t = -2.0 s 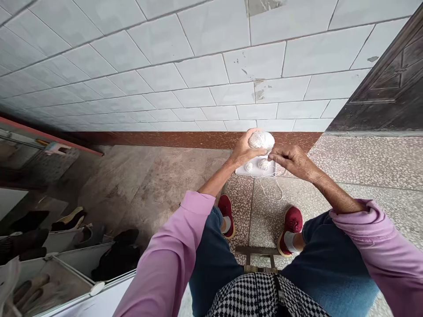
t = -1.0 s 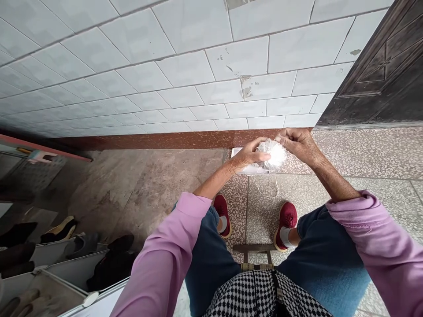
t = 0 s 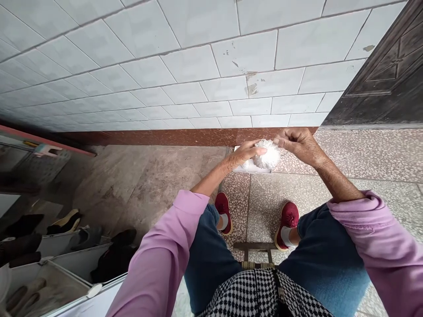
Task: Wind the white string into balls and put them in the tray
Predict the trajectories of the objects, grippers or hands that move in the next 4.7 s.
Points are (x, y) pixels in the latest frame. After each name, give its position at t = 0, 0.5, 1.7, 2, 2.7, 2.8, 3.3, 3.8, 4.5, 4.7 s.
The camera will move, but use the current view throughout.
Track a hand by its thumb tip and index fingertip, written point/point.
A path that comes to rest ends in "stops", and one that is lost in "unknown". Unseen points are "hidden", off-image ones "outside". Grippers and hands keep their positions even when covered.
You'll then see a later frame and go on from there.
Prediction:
large ball of white string: (266, 155) (266, 146) (265, 163) (256, 136) (262, 159) (262, 160) (261, 149) (251, 138) (258, 153) (258, 154)
left hand: (266, 150)/(270, 148) (268, 144)/(268, 139) (265, 161)/(273, 149) (249, 130)/(258, 126) (263, 157)/(266, 151) (264, 160)/(268, 152) (259, 151)/(264, 141) (254, 139)/(251, 128) (262, 158)/(265, 146) (262, 159)/(264, 147)
right hand: (271, 139)/(284, 147) (271, 134)/(279, 142) (263, 147)/(274, 149) (259, 141)/(270, 149) (265, 143)/(273, 148) (263, 145)/(274, 149) (264, 138)/(271, 144) (253, 159)/(263, 166) (259, 144)/(279, 148) (260, 144)/(279, 148)

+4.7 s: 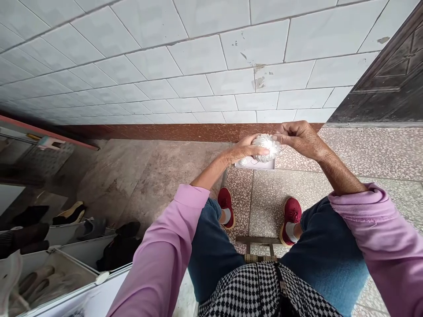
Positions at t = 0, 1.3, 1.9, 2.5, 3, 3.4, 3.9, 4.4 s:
large ball of white string: (265, 148) (251, 128) (261, 146) (267, 153) (255, 128) (256, 137) (268, 150) (255, 127)
left hand: (270, 153)/(271, 142) (256, 130)/(250, 119) (265, 150)/(265, 136) (263, 153)/(272, 144) (256, 128)/(255, 119) (263, 144)/(255, 128) (264, 147)/(274, 139) (256, 126)/(255, 118)
right hand: (268, 138)/(287, 142) (256, 150)/(263, 157) (268, 138)/(283, 143) (271, 134)/(280, 137) (260, 146)/(270, 153) (261, 143)/(279, 148) (269, 132)/(279, 138) (262, 143)/(266, 151)

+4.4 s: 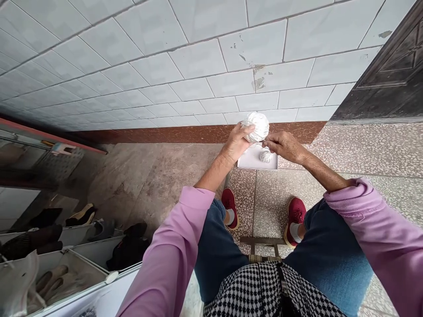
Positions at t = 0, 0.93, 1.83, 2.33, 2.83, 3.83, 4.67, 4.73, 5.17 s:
large ball of white string: (256, 127) (270, 154) (253, 128) (266, 148) (268, 141) (266, 145) (261, 127) (257, 125) (256, 131)
left hand: (256, 126)/(256, 118) (272, 146)/(273, 146) (258, 130)/(246, 120) (271, 151)/(266, 139) (265, 141)/(271, 129) (274, 141)/(269, 138) (258, 124)/(263, 117) (255, 121)/(259, 115) (265, 132)/(254, 121)
right hand: (263, 143)/(268, 150) (273, 135)/(288, 138) (261, 148)/(265, 155) (272, 133)/(280, 141) (270, 129)/(278, 138) (269, 133)/(283, 139) (267, 135)/(274, 143) (264, 138)/(270, 147) (259, 137)/(273, 145)

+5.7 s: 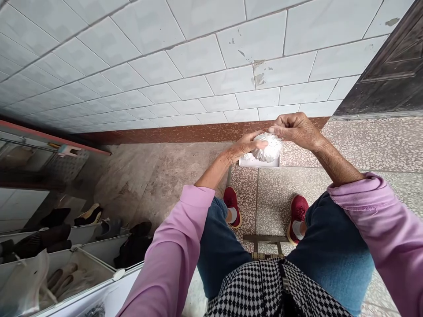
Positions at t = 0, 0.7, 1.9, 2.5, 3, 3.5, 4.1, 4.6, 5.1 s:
large ball of white string: (267, 147) (252, 124) (250, 121) (267, 147) (258, 126) (263, 135) (270, 146) (251, 126) (259, 137)
left hand: (269, 143)/(270, 140) (254, 120)/(247, 117) (253, 118)/(248, 114) (273, 146)/(269, 139) (255, 118)/(260, 117) unknown
right hand: (267, 130)/(284, 134) (255, 145)/(261, 152) (255, 145)/(263, 152) (265, 130)/(284, 134) (261, 136)/(270, 144) (259, 136)/(270, 144) (267, 127)/(282, 133) (260, 149)/(263, 155) (265, 133)/(282, 136)

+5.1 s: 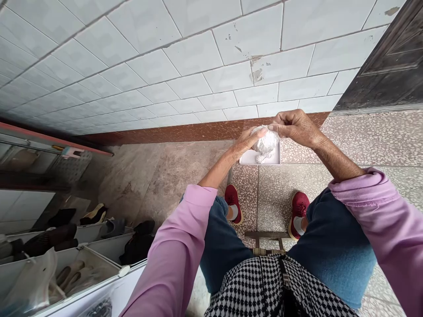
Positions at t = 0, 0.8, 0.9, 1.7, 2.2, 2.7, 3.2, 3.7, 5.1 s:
large ball of white string: (258, 133) (274, 154) (273, 154) (250, 125) (267, 146) (266, 138) (260, 117) (264, 121) hidden
right hand: (263, 128)/(281, 132) (269, 118)/(283, 122) (268, 119)/(282, 123) (253, 141)/(261, 147) (264, 128)/(280, 131) (264, 122)/(270, 128) (260, 131)/(261, 124) (262, 137)/(263, 125) (258, 108)/(270, 118)

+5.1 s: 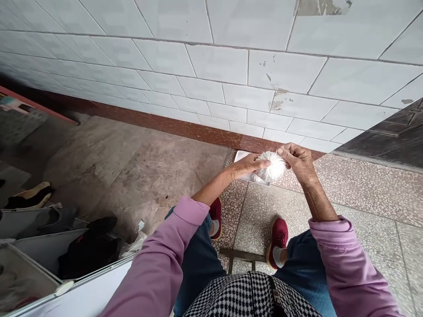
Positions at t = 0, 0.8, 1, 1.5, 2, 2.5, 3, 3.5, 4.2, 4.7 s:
large ball of white string: hidden (279, 158) (273, 153) (264, 156) (281, 172) (276, 156) (266, 145) (279, 163) (271, 147) (265, 153)
right hand: (275, 148)/(281, 157) (284, 153)/(288, 165) (276, 160)/(281, 172) (267, 164)/(275, 176) (291, 160)/(302, 172) (283, 151)/(287, 163) (273, 167)/(273, 175) (295, 152)/(300, 167) (280, 155)/(285, 167) (278, 163)/(284, 173)

